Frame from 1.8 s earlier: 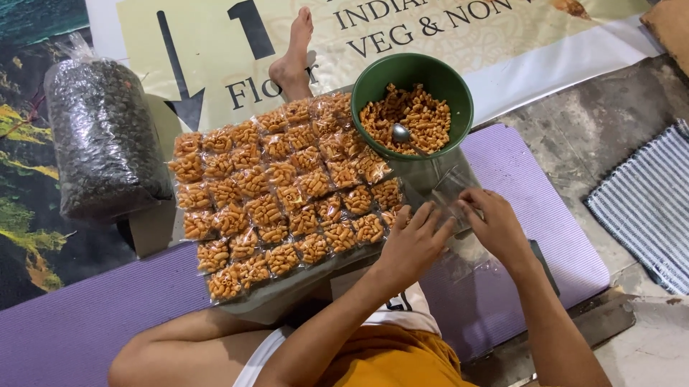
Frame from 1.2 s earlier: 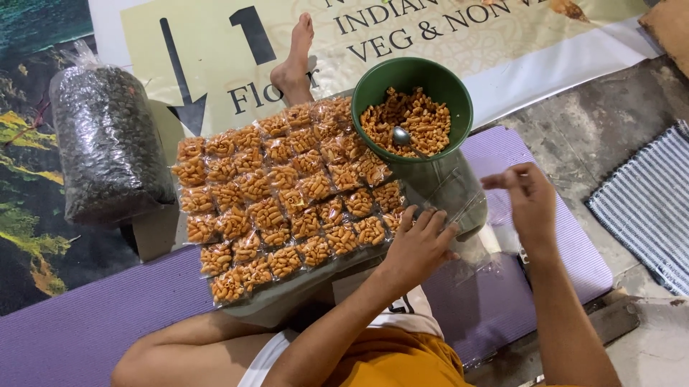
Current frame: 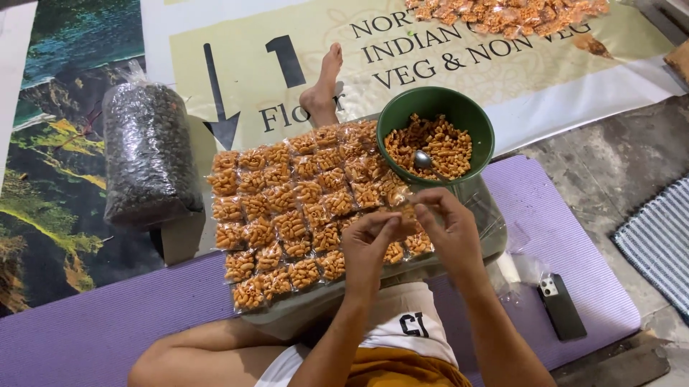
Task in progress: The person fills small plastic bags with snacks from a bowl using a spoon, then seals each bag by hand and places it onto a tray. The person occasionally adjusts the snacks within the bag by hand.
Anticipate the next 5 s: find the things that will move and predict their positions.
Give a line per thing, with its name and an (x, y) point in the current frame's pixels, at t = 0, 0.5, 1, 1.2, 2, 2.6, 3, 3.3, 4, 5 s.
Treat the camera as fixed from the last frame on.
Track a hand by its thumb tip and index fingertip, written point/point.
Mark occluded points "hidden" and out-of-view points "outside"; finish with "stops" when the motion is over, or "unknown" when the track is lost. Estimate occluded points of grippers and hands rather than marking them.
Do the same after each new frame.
metal spoon: (423, 160) (423, 160) (423, 160) (423, 160) (423, 160) (423, 160) (423, 160) (424, 156) (439, 110) (444, 119)
small clear plastic bag: (406, 220) (406, 220) (402, 223) (403, 218) (395, 216) (377, 206) (371, 202) stops
left hand: (399, 218)/(403, 211) (392, 221)/(397, 224) (396, 227)/(396, 218) (384, 226)/(387, 216) (372, 221)/(374, 216) (355, 213)/(357, 212) (348, 217)/(350, 214) stops
right hand: (417, 208)/(411, 202) (428, 208)/(427, 196) (405, 220)/(406, 217) (422, 211)/(422, 210) (418, 204)/(416, 208) (450, 153)/(453, 152) (429, 182)/(434, 180) (432, 184)/(433, 171) (457, 104)/(457, 96) (465, 103)/(461, 104)

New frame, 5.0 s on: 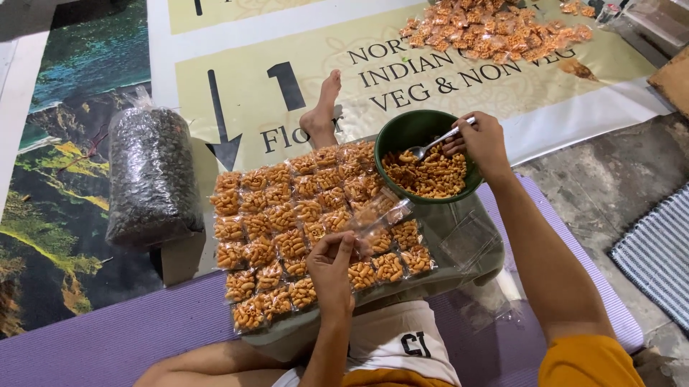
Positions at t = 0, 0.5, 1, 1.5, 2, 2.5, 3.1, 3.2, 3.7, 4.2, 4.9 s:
metal spoon: (439, 140) (445, 148) (418, 190) (399, 232) (422, 191) (438, 144) (434, 138) (436, 136) (445, 130) (424, 157) (392, 198)
small clear plastic bag: (371, 219) (370, 218) (373, 226) (371, 234) (366, 231) (359, 227) (355, 224) (356, 225) (356, 222) (359, 223) (361, 227)
left hand: (351, 238)/(352, 234) (349, 234)/(353, 234) (359, 237)/(365, 235) (369, 242)/(366, 226) (360, 237)/(360, 225) (350, 236)/(353, 224) (355, 234)/(351, 222) (355, 234)/(352, 222) (355, 232)/(353, 219) stops
right hand: (459, 124)/(455, 125) (479, 118)/(471, 126) (443, 163)/(434, 167) (415, 231)/(409, 221) (474, 171)/(461, 180) (455, 127)/(449, 132) (449, 125)/(444, 128) (453, 120)/(448, 125) (471, 113)/(465, 117) (452, 129)/(445, 134) (413, 197)/(411, 183)

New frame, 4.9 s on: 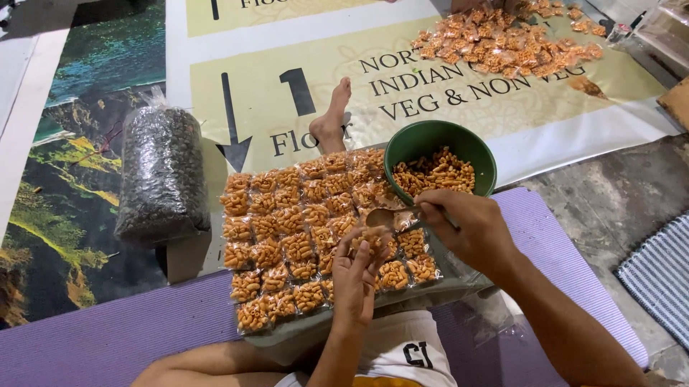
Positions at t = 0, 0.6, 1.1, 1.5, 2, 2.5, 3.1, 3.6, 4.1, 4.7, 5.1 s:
metal spoon: (403, 212) (411, 211) (450, 161) (440, 157) (442, 152) (453, 147) (428, 184) (404, 226) (407, 234) (413, 221) (455, 154)
right hand: (423, 211)/(421, 197) (445, 198)/(440, 201) (469, 144)/(467, 145) (451, 143)/(445, 148) (459, 135)/(454, 141) (482, 127)/(474, 133) (451, 165)/(446, 168) (426, 224)/(424, 217) (435, 232)/(428, 232) (448, 207)/(442, 216) (484, 132)/(476, 141)

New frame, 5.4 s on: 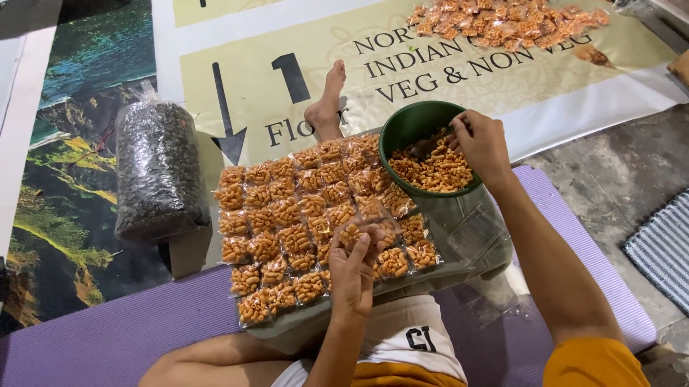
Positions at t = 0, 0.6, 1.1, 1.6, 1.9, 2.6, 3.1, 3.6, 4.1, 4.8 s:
metal spoon: (439, 140) (433, 138) (430, 141) (430, 142) (432, 143) (435, 165) (403, 207) (445, 148) (439, 144) (436, 141)
right hand: (454, 121)/(450, 127) (447, 122)/(438, 126) (448, 123)/(443, 130) (451, 124)/(445, 131) (452, 126)/(446, 132) (464, 136)/(455, 144) (426, 203)/(418, 196) (496, 127)/(482, 137) (450, 123)/(445, 132) (451, 121)/(442, 128)

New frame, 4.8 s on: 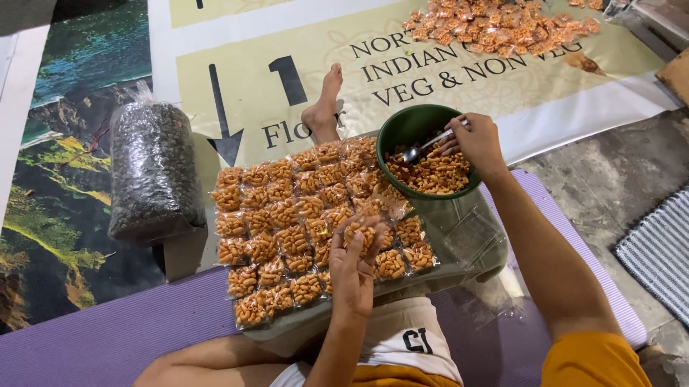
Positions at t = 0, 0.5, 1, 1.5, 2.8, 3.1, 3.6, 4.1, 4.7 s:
metal spoon: (433, 142) (439, 137) (422, 175) (397, 206) (394, 218) (394, 219) (444, 142) (430, 146) (425, 145)
right hand: (447, 122)/(439, 129) (468, 113)/(460, 121) (446, 153)/(439, 158) (417, 194)/(407, 193) (413, 212)/(406, 214) (411, 211)/(406, 212) (471, 118)/(463, 128) (442, 125)/(435, 133) (437, 126)/(430, 134)

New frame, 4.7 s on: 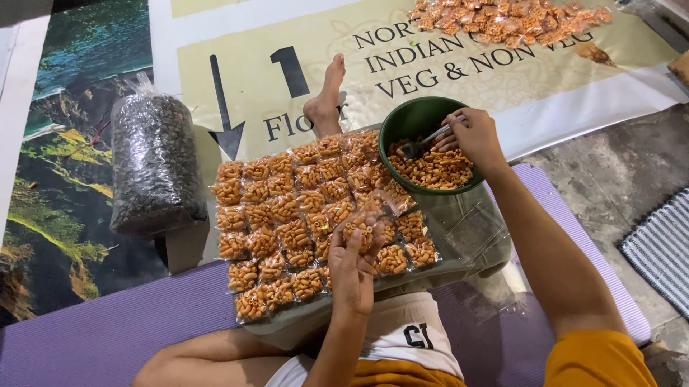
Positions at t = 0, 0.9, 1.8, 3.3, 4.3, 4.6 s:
metal spoon: (431, 138) (446, 136) (407, 201) (439, 175) stops
left hand: (355, 231)/(354, 217) (355, 230)/(353, 214) (356, 233)/(357, 219) (359, 229)/(357, 221) (369, 226)/(357, 222) (366, 226)/(358, 223)
right hand: (443, 118)/(436, 125) (482, 107)/(471, 117) (429, 190)/(414, 185) (389, 218)/(382, 218) (371, 233)/(375, 218) (375, 229)/(380, 225)

